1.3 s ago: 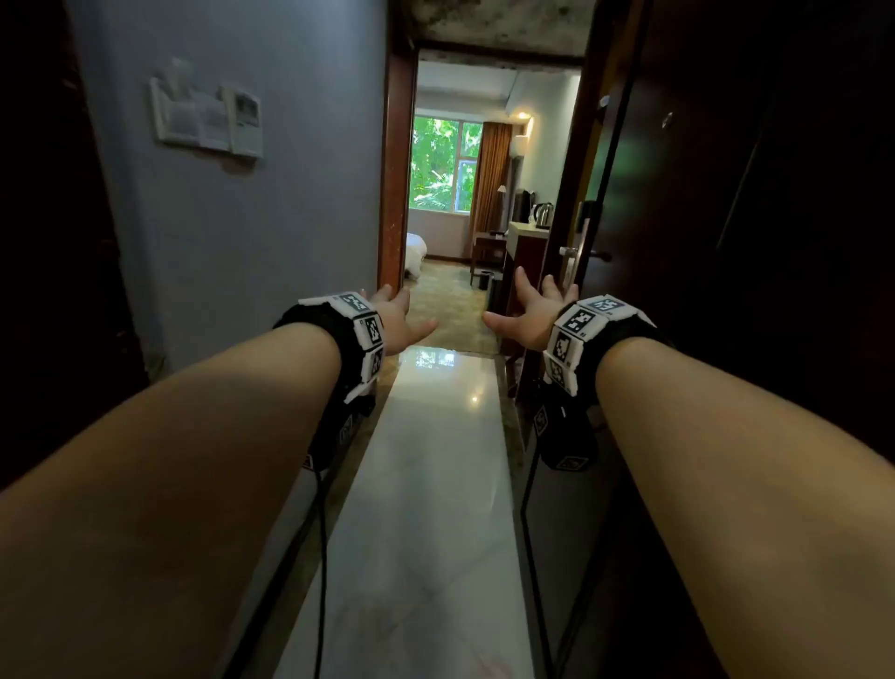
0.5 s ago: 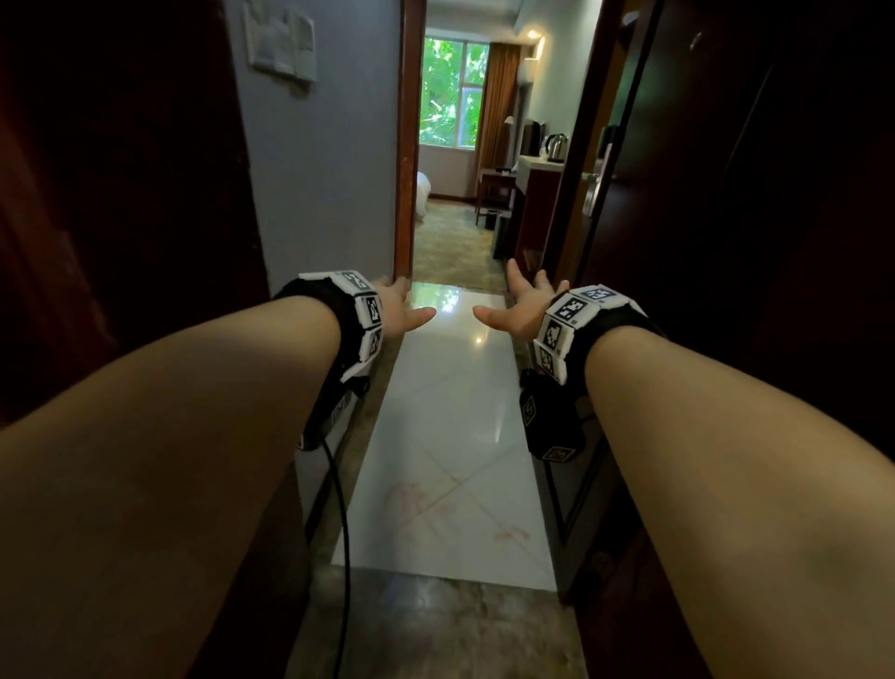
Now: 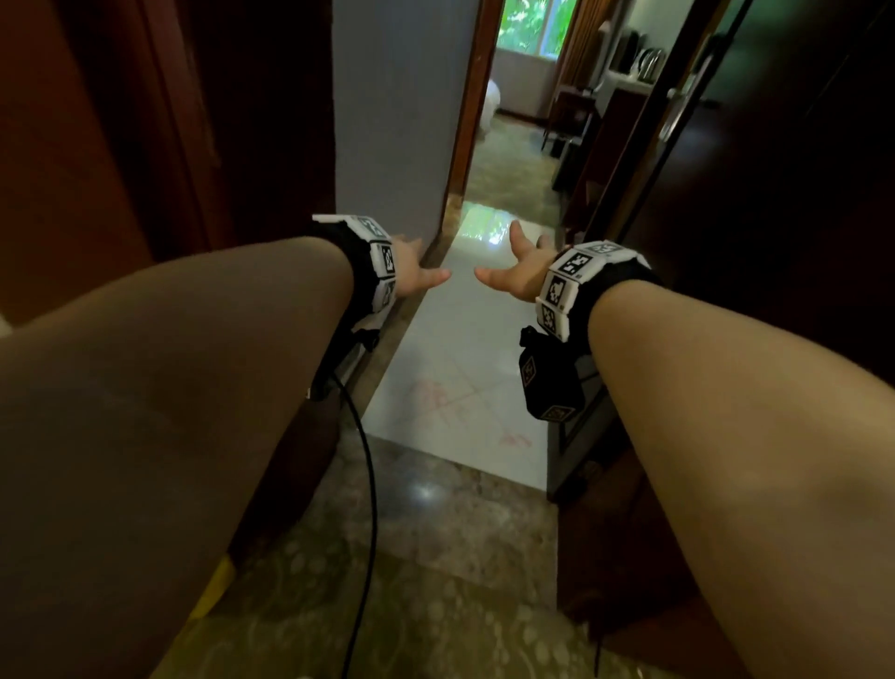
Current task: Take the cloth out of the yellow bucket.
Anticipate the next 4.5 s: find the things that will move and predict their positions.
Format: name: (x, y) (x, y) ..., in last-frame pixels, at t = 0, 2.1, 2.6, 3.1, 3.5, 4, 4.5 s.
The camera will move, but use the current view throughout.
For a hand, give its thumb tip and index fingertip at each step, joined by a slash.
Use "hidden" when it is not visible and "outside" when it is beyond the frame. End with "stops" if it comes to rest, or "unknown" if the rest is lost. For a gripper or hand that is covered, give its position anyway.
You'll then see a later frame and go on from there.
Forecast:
grey-brown zigzag cloth: hidden (180, 556) (180, 556) (167, 560) (179, 545) (173, 546) (131, 493)
right hand: (477, 269)/(517, 222) (78, 454)/(103, 461) (130, 500)/(138, 512) (165, 552)/(174, 551) (177, 572)/(186, 566) (177, 559)/(185, 554) (144, 506)/(147, 507)

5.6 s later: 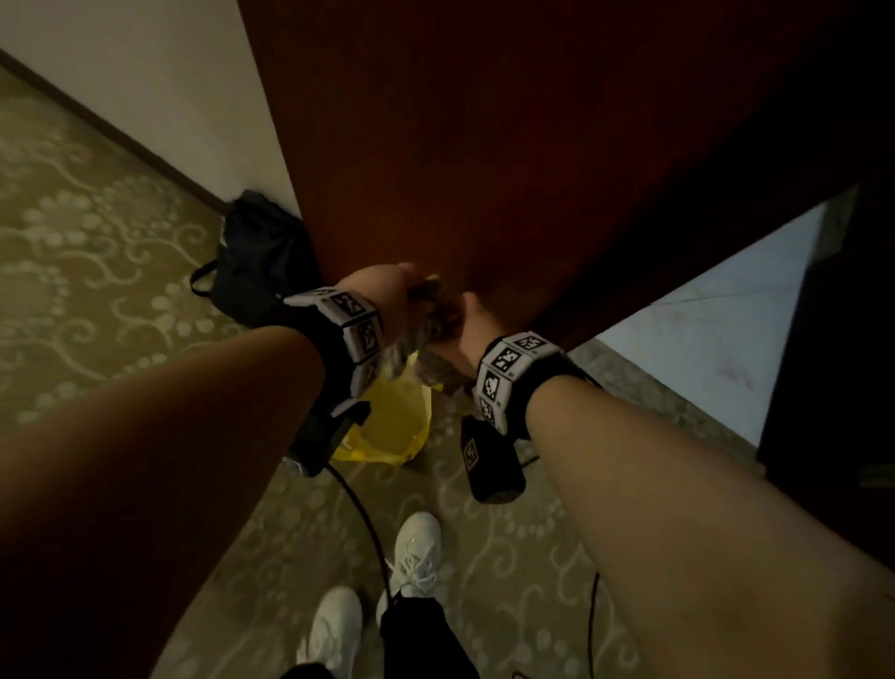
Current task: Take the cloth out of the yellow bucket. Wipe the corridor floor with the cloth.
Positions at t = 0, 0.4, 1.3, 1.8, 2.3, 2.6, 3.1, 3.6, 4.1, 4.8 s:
grey-brown zigzag cloth: (427, 333) (549, 381) outside outside outside outside outside (834, 140) (662, 261) (641, 266)
left hand: (419, 294)/(414, 284) (506, 332)/(511, 269) outside outside outside outside outside (817, 107)/(799, 114) (650, 230)/(643, 225) (634, 278)/(633, 259)
right hand: (426, 330)/(449, 308) (617, 329)/(593, 312) outside outside outside outside outside (861, 159)/(842, 163) (687, 261)/(684, 260) (634, 285)/(639, 267)

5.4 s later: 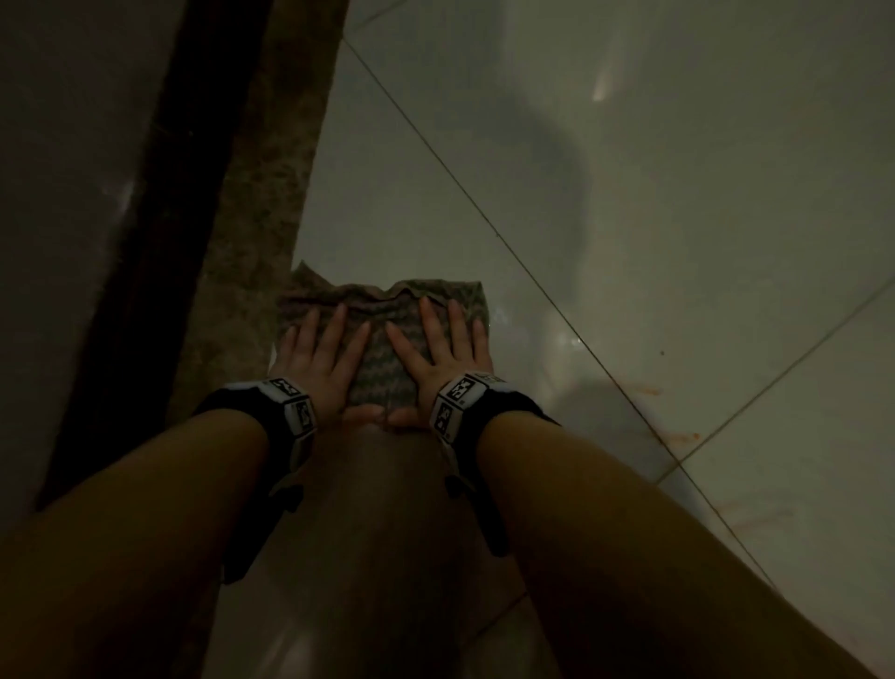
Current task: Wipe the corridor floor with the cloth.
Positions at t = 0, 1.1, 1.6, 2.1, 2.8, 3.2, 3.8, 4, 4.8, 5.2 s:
grey-brown zigzag cloth: (382, 350) (359, 415) (335, 537) (325, 594) outside outside (416, 672) (443, 611) (522, 373) (533, 377)
left hand: (386, 399)/(361, 315) (361, 479)/(340, 391) (345, 604)/(312, 525) (323, 630)/(309, 547) outside/(301, 644) outside/(312, 658) outside/(407, 617) outside/(425, 578) (515, 415)/(512, 331) (527, 410)/(522, 328)
right hand: (382, 420)/(388, 323) (365, 506)/(370, 402) (348, 633)/(345, 520) (336, 663)/(331, 560) outside/(319, 673) outside outside/(427, 640) outside/(455, 577) (524, 431)/(539, 337) (541, 438)/(556, 347)

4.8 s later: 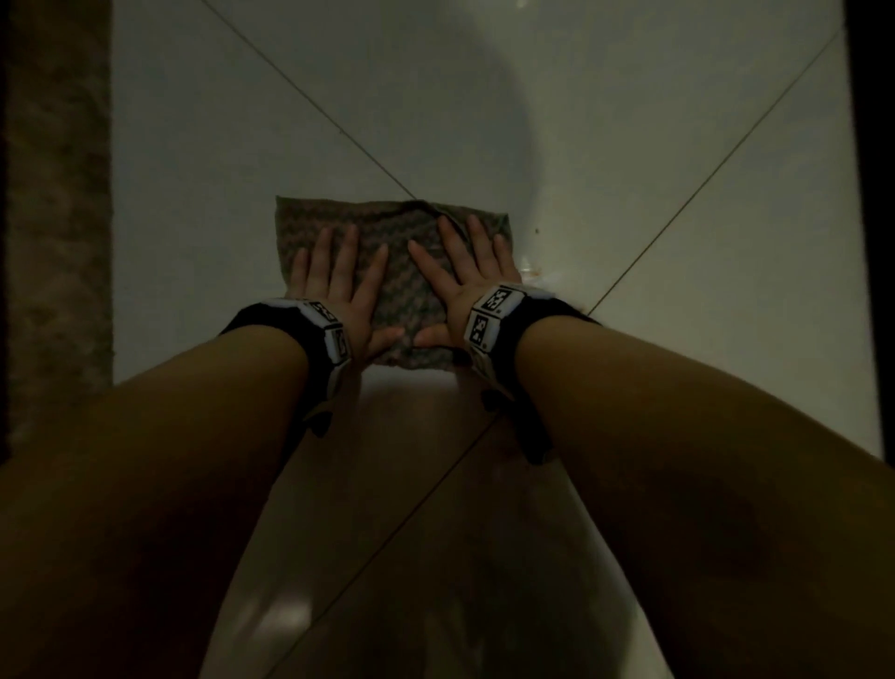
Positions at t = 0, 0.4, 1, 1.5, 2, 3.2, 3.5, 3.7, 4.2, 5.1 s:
grey-brown zigzag cloth: (399, 281) (412, 284) (458, 349) (445, 435) (418, 539) (368, 645) (380, 645) (406, 638) (463, 616) (502, 310)
left hand: (400, 326)/(379, 239) (412, 320)/(392, 234) (461, 389)/(440, 307) (443, 478)/(414, 417) (390, 619)/(398, 521) outside/(346, 602) outside/(359, 592) outside/(388, 580) (425, 660)/(473, 568) (501, 347)/(486, 269)
right hand: (410, 340)/(410, 241) (429, 345)/(430, 248) (467, 409)/(475, 312) (446, 503)/(457, 401) (422, 632)/(429, 523) outside/(367, 616) outside/(377, 621) outside/(400, 617) outside/(480, 561) (504, 373)/(496, 262)

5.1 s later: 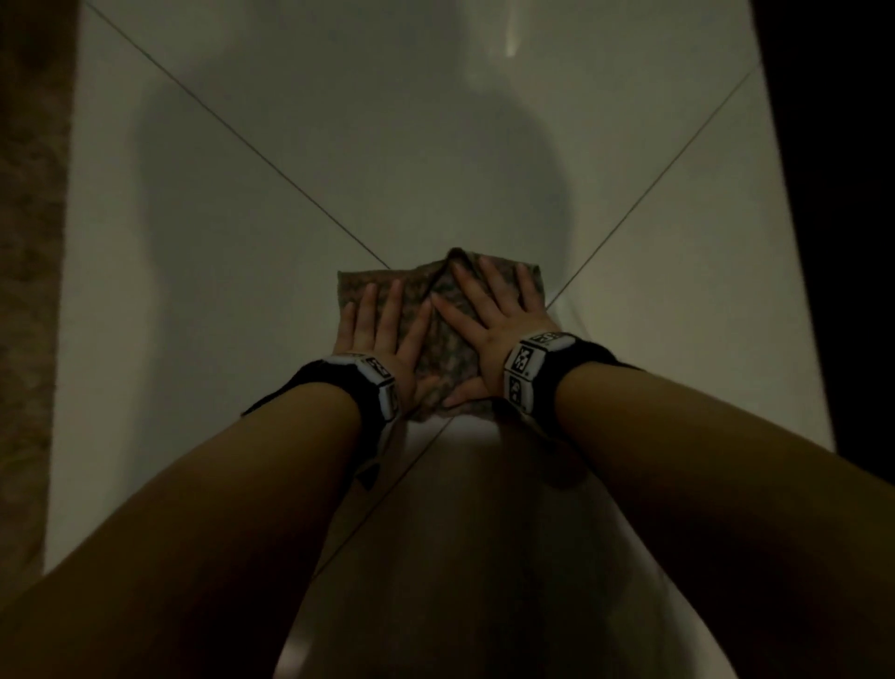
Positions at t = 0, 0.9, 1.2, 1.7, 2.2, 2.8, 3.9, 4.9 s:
grey-brown zigzag cloth: (439, 336) (482, 328) (525, 410) (536, 560) (529, 638) (549, 669) (625, 506) (679, 346)
left hand: (439, 373)/(423, 296) (483, 361)/(468, 283) (520, 445)/(512, 363) (528, 594)/(528, 503) (505, 672)/(526, 573) outside/(543, 587) (620, 577)/(622, 444) (688, 405)/(671, 292)
right hand: (440, 399)/(431, 289) (477, 395)/(484, 283) (514, 477)/(526, 364) (515, 623)/(545, 504) outside/(543, 579) outside/(557, 600) (611, 568)/(624, 439) (660, 395)/(680, 287)

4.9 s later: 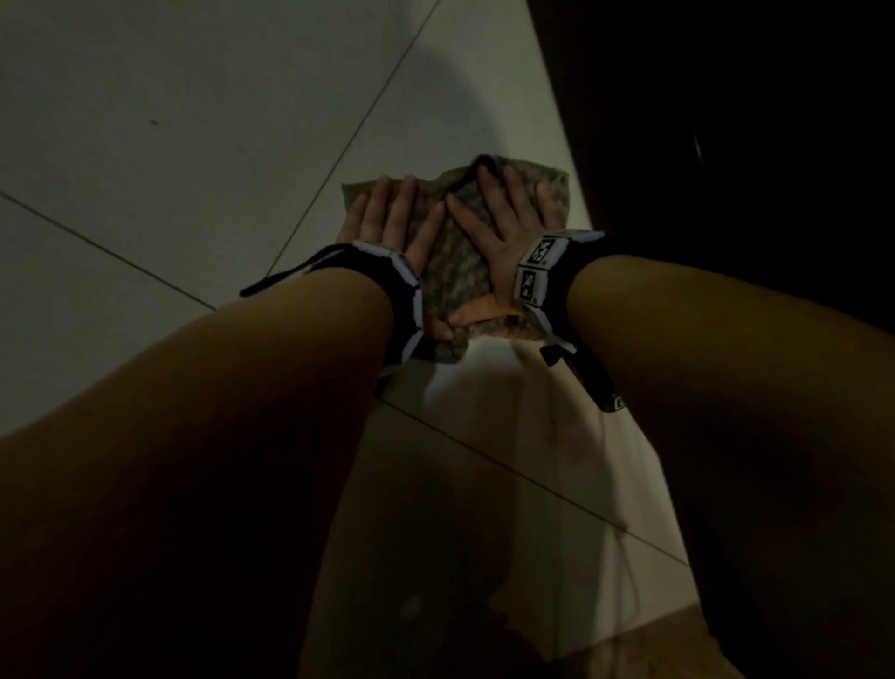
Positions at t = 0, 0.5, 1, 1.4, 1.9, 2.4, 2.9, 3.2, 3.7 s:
grey-brown zigzag cloth: (454, 259) (521, 383) (558, 563) (535, 595) (485, 598) (398, 626) (224, 657) outside outside
left hand: (466, 321)/(435, 200) (513, 431)/(518, 323) (542, 609)/(566, 503) (502, 657)/(537, 527) outside/(479, 548) outside/(389, 574) outside/(179, 601) outside/(45, 647) outside
right hand: (445, 317)/(450, 192) (507, 438)/(537, 323) (523, 621)/(579, 509) (519, 645)/(572, 540) (475, 668)/(534, 535) outside/(435, 536) outside/(231, 561) outside/(82, 606) outside

